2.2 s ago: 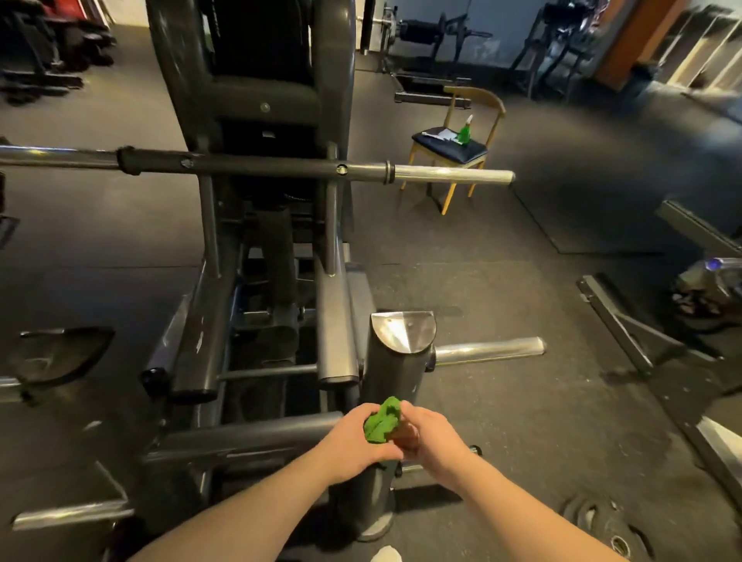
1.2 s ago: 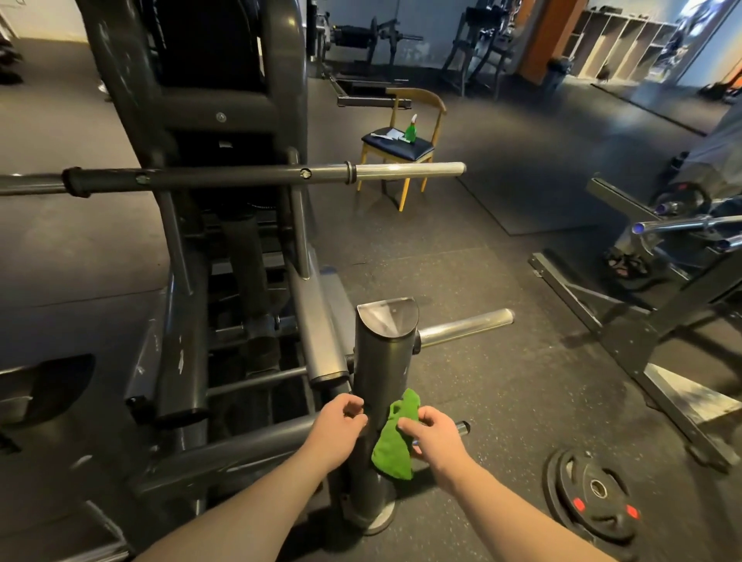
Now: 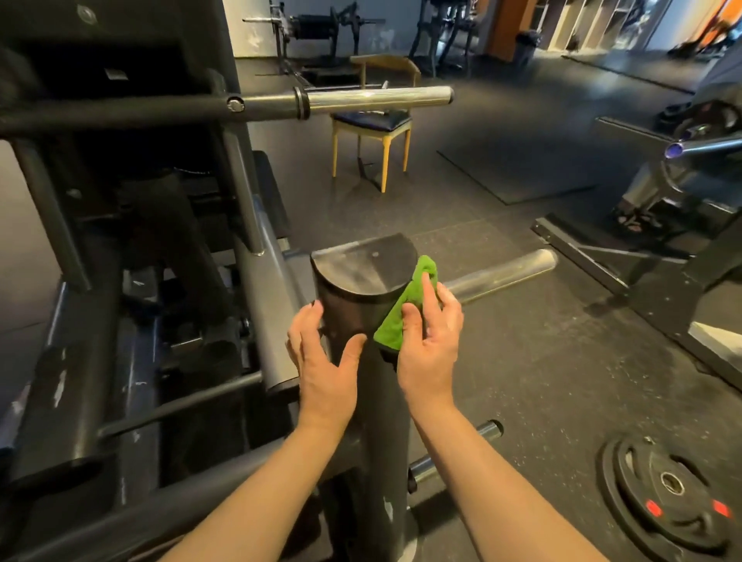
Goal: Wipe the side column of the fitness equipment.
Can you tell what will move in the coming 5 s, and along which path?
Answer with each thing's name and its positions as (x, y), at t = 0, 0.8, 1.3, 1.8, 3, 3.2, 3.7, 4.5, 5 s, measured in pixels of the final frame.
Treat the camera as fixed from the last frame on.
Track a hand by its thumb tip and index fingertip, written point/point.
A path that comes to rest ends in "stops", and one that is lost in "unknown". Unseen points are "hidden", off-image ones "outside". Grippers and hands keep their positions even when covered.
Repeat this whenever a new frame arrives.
green cleaning cloth: (405, 306) (392, 376) (399, 352) (399, 378) (392, 345) (385, 363) (373, 371) (384, 363) (399, 409)
left hand: (360, 338)/(320, 306) (363, 353)/(323, 316) (362, 355)/(323, 318) (361, 354)/(324, 316) (360, 392)/(334, 357) (358, 398)/(342, 376) (356, 407)/(338, 382) stops
right hand: (409, 306)/(429, 275) (402, 370)/(400, 348) (407, 340)/(401, 328) (406, 369)/(400, 351) (396, 356)/(388, 332) (388, 368)/(378, 355) (375, 376)/(361, 369) (385, 363)/(375, 364) (405, 405)/(404, 409)

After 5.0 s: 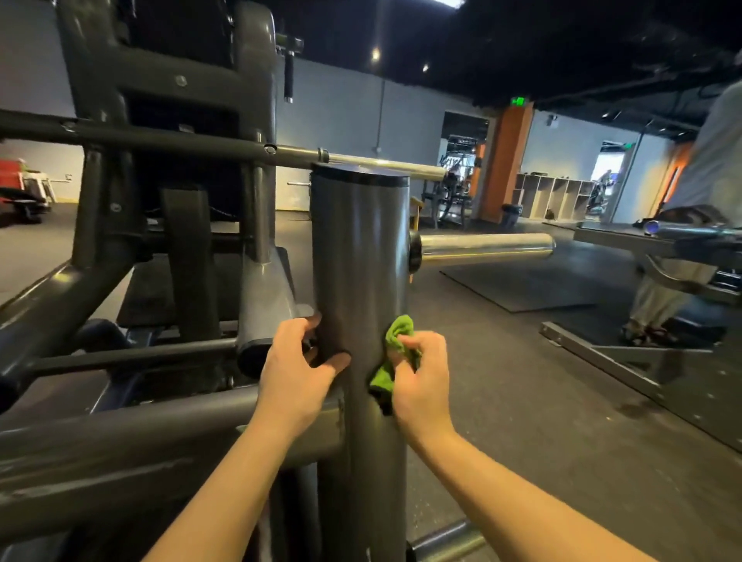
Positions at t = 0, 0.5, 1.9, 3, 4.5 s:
green cleaning cloth: (392, 355) (404, 394) (386, 321) (301, 210) (341, 317)
left hand: (345, 356)/(319, 317) (359, 361)/(325, 322) (340, 356)/(324, 321) (300, 208)/(292, 199) (342, 317)/(340, 309)
right hand: (399, 358)/(397, 343) (409, 387)/(400, 380) (383, 328)/(387, 295) (389, 293)/(401, 250) (399, 385)/(394, 335)

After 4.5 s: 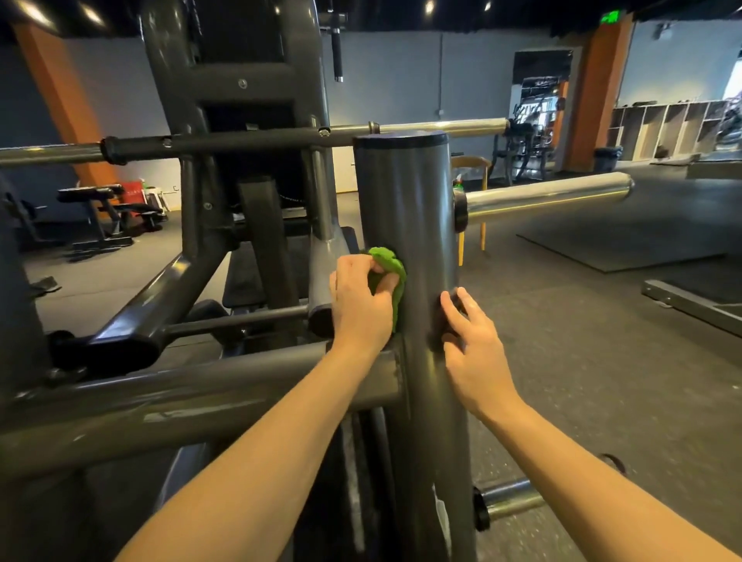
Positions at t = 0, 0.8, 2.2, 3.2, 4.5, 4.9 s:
green cleaning cloth: (390, 278) (467, 453) (453, 423) (457, 469) (454, 505) (467, 463)
left hand: (390, 278)/(387, 271) (452, 436)/(467, 431) (413, 441)/(394, 425) (420, 461)/(392, 424) (420, 483)/(396, 454) (422, 488)/(395, 454)
right hand: (450, 339)/(443, 292) (471, 453)/(459, 437) (466, 419)/(464, 401) (461, 459)/(462, 453) (453, 505)/(458, 509) (472, 456)/(474, 453)

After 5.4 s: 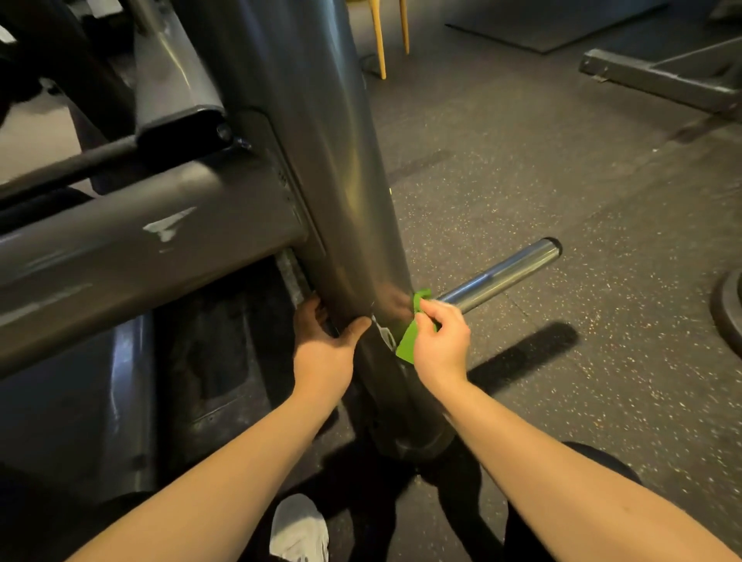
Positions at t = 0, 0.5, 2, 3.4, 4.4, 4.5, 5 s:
green cleaning cloth: (413, 329) (425, 376) (332, 281) (335, 286) (365, 351) (373, 367) (370, 357)
left hand: (366, 317)/(327, 293) (367, 317)/(329, 292) (339, 277)/(315, 274) (339, 293)/(324, 281) (356, 361)/(351, 352) (365, 375)/(360, 368) (365, 367)/(359, 364)
right hand: (423, 312)/(419, 298) (434, 362)/(431, 349) (384, 274)/(405, 235) (400, 313)/(412, 278) (418, 342)/(423, 318) (420, 353)/(425, 328) (420, 362)/(428, 338)

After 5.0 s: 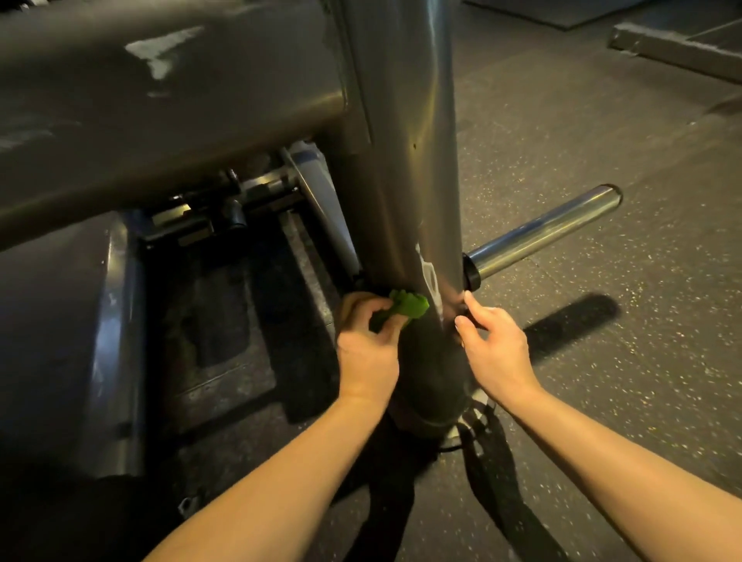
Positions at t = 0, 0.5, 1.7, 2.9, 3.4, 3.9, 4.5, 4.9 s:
green cleaning cloth: (405, 306) (423, 418) (425, 228) (410, 269) (435, 310) (444, 313) (414, 327) (432, 271)
left hand: (397, 319)/(392, 313) (419, 394)/(409, 389) (379, 251)/(367, 241) (382, 252)/(369, 243) (380, 261)/(361, 247) (391, 268)/(360, 243) (378, 268)/(358, 249) (380, 265)/(361, 247)
right hand: (462, 317)/(469, 292) (475, 340)/(478, 321) (415, 231)/(462, 181) (427, 272)/(418, 255) (441, 296)/(447, 294) (447, 300)/(457, 303) (433, 333)/(425, 320) (443, 260)/(446, 249)

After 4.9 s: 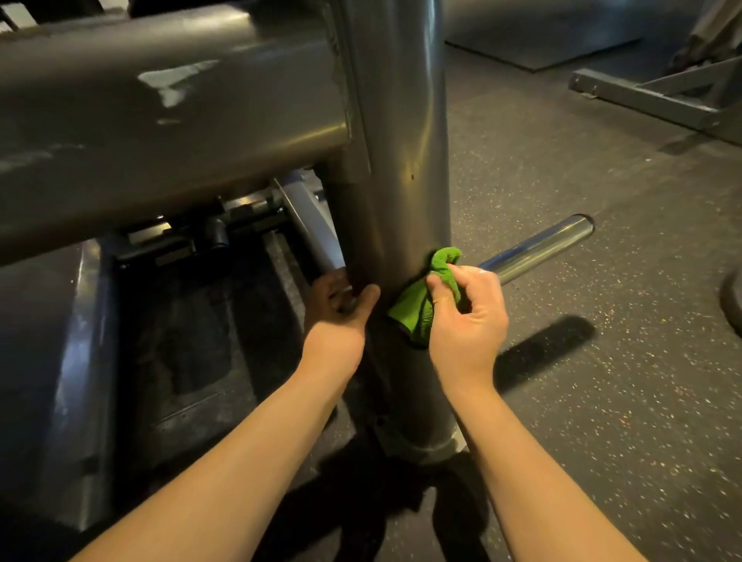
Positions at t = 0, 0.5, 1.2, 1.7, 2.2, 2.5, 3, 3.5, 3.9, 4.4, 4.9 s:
green cleaning cloth: (424, 295) (431, 295) (414, 329) (426, 331) (437, 341) (448, 384) (449, 386) (435, 390) (435, 420) (416, 379) (417, 426)
left hand: (372, 289)/(353, 271) (372, 289)/(353, 273) (374, 302)/(353, 283) (385, 317)/(361, 294) (385, 322)/(353, 299) (398, 346)/(365, 318) (398, 356)/(374, 327) (402, 358)/(373, 326) (395, 351)/(373, 328) (380, 341)/(368, 328) (380, 338)/(366, 328)
right hand: (436, 285)/(439, 274) (439, 278)/(455, 263) (430, 328)/(424, 314) (440, 324)/(439, 310) (434, 344)/(457, 312) (463, 382)/(463, 368) (455, 410)/(462, 364) (433, 398)/(451, 368) (430, 444)/(448, 403) (416, 381)/(438, 352) (411, 419)/(441, 415)

